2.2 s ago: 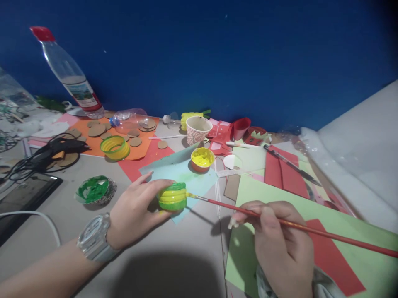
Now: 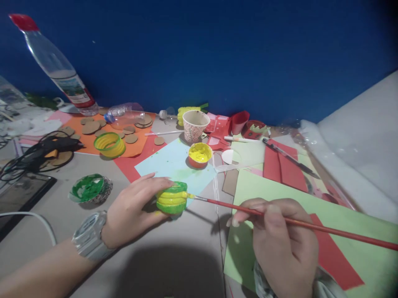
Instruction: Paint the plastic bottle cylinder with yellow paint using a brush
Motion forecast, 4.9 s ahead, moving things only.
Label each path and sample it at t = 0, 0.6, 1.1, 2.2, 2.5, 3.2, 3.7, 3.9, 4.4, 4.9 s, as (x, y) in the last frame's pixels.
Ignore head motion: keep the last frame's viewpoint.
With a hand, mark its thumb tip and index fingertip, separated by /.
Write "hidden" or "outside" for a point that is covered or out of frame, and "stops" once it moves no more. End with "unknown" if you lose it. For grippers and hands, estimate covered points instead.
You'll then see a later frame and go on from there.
green and yellow striped plastic cylinder: (172, 199) (170, 199) (170, 199) (171, 193) (170, 192) (170, 193) (168, 194) (168, 197) (164, 199) (159, 193)
long red paintbrush: (292, 222) (297, 220) (299, 224) (287, 234) (290, 235) (286, 233) (291, 220) (295, 223) (296, 214) (308, 215)
left hand: (173, 208)/(174, 185) (170, 209)/(170, 184) (170, 211)/(169, 184) (169, 201)/(171, 183) (170, 200)/(171, 182) (170, 200)/(171, 181) (166, 206)/(167, 181) (165, 210)/(165, 182) (169, 215)/(159, 181) (167, 207)/(152, 179)
right hand: (269, 208)/(259, 213) (279, 207)/(271, 215) (281, 211)/(271, 218) (264, 220)/(254, 220) (262, 225)/(256, 223) (266, 221)/(256, 222) (266, 207)/(256, 210) (278, 208)/(271, 216) (262, 200)/(255, 206) (283, 197)/(271, 205)

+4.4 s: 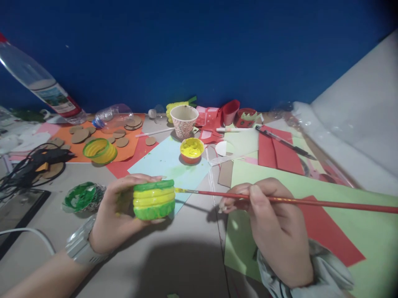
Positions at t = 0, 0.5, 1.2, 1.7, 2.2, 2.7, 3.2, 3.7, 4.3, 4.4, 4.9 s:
green and yellow striped plastic cylinder: (154, 200) (150, 194) (163, 195) (164, 199) (162, 197) (161, 197) stops
long red paintbrush: (285, 200) (297, 199) (290, 201) (285, 220) (275, 214) (274, 210) (275, 206) (273, 212) (269, 225) (270, 224) (269, 218)
left hand: (162, 215)/(145, 183) (160, 207)/(141, 181) (168, 207)/(163, 177) (169, 210)/(166, 182) (167, 207)/(164, 182) (167, 207)/(164, 183) (167, 207)/(164, 182) (167, 206)/(163, 182) (167, 207)/(160, 182) (167, 207)/(159, 182) (164, 209)/(156, 182)
right hand: (252, 189)/(245, 196) (271, 184)/(260, 194) (271, 187)/(259, 195) (257, 206)/(241, 207) (246, 202)/(228, 204) (246, 198)/(229, 199) (254, 195)/(237, 198) (247, 201)/(230, 202) (242, 214)/(226, 212) (245, 212)/(231, 212) (249, 207)/(233, 206)

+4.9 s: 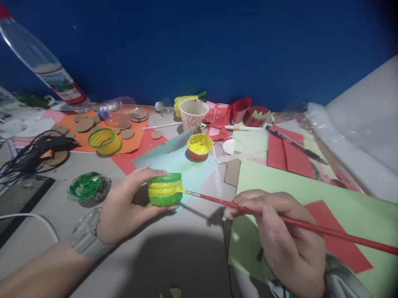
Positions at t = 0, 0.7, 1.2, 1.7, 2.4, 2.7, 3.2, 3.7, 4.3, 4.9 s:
long red paintbrush: (289, 221) (295, 213) (305, 223) (299, 215) (299, 224) (300, 219) (291, 242) (291, 221) (290, 220) (286, 222)
left hand: (169, 204)/(163, 176) (168, 207)/(162, 176) (174, 207)/(158, 184) (173, 205)/(162, 183) (174, 206)/(161, 185) (173, 206)/(161, 185) (174, 207)/(167, 183) (175, 208)/(165, 185) (176, 208)/(163, 188) (176, 210)/(163, 191)
right hand: (264, 208)/(248, 206) (275, 197)/(256, 195) (267, 208)/(251, 215) (247, 195)/(235, 204) (242, 201)/(229, 212) (248, 199)/(234, 207) (243, 217)/(224, 225) (257, 202)/(242, 213) (255, 203)/(241, 211) (247, 206)/(233, 212)

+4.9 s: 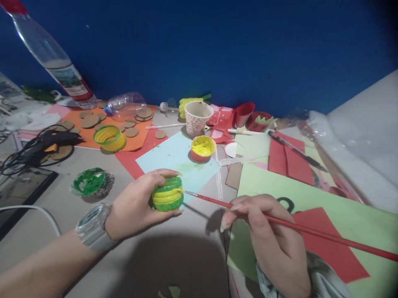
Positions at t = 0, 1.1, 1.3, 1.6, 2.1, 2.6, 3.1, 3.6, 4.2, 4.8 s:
green and yellow striped plastic cylinder: (167, 195) (167, 195) (169, 195) (170, 197) (171, 198) (171, 200) stops
long red paintbrush: (288, 224) (283, 206) (280, 202) (279, 203) (278, 198) (268, 193) (272, 193) (269, 192) (266, 194) (258, 192)
left hand: (177, 209)/(167, 189) (177, 210)/(169, 192) (177, 210)/(172, 195) (177, 212)/(171, 198) (177, 211)/(171, 201) (177, 214)/(172, 204) (177, 216)/(172, 205) (179, 215)/(173, 203) (180, 216)/(172, 205) (180, 216)/(172, 207)
right hand: (250, 207)/(237, 213) (269, 194)/(256, 201) (264, 191)/(254, 202) (256, 192)/(247, 201) (260, 187)/(248, 199) (261, 182)/(252, 196) (264, 182)/(255, 196) (260, 180)/(251, 195) (253, 183)/(246, 196) (246, 181)/(243, 194)

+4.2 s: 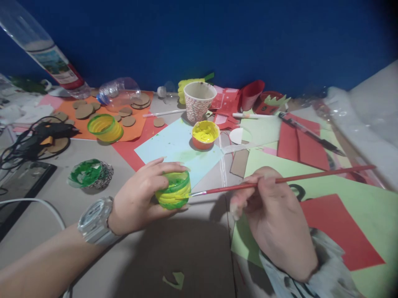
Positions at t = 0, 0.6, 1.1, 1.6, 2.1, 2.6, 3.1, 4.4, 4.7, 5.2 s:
green and yellow striped plastic cylinder: (173, 190) (173, 190) (174, 191) (174, 190) (171, 187) (169, 184) (164, 176) (166, 182) stops
long red paintbrush: (279, 180) (269, 179) (270, 176) (269, 178) (273, 174) (281, 175) (275, 177) (275, 187) (283, 191) (290, 192)
left hand: (181, 206)/(172, 195) (181, 206)/(172, 197) (181, 205)/(172, 196) (182, 206)/(173, 195) (181, 207)/(170, 182) (179, 203)/(168, 177) (168, 186)/(171, 154) (174, 197)/(173, 168) stops
right hand: (264, 169)/(254, 183) (255, 167)/(250, 182) (262, 164)/(252, 179) (258, 165)/(250, 181) (270, 161)/(256, 177) (278, 159)/(262, 180) (274, 163)/(259, 178) (243, 174)/(234, 187) (248, 176)/(237, 188) (253, 178)/(240, 192)

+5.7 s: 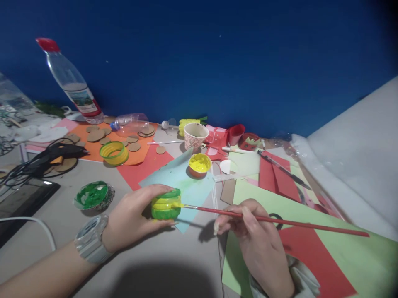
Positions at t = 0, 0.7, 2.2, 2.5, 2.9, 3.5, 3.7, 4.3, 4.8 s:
green and yellow striped plastic cylinder: (166, 204) (168, 207) (167, 205) (168, 206) (171, 209) (171, 210) (170, 208) (171, 205) (171, 205)
long red paintbrush: (271, 219) (276, 233) (272, 220) (274, 219) (256, 209) (250, 204) (254, 205) (262, 214) (262, 213)
left hand: (172, 220)/(170, 191) (172, 224)/(172, 195) (172, 223)/(173, 195) (174, 222)/(175, 195) (175, 228)/(176, 197) (175, 230)/(179, 201) (176, 228)/(179, 199) (176, 217)/(179, 196) (177, 219)/(177, 195)
right hand: (241, 204)/(232, 215) (237, 215)/(228, 222) (248, 207)/(235, 211) (245, 206)/(231, 210) (237, 201)/(227, 210) (242, 194)/(233, 204) (249, 194)/(240, 204) (246, 206)/(233, 209) (244, 202)/(235, 207)

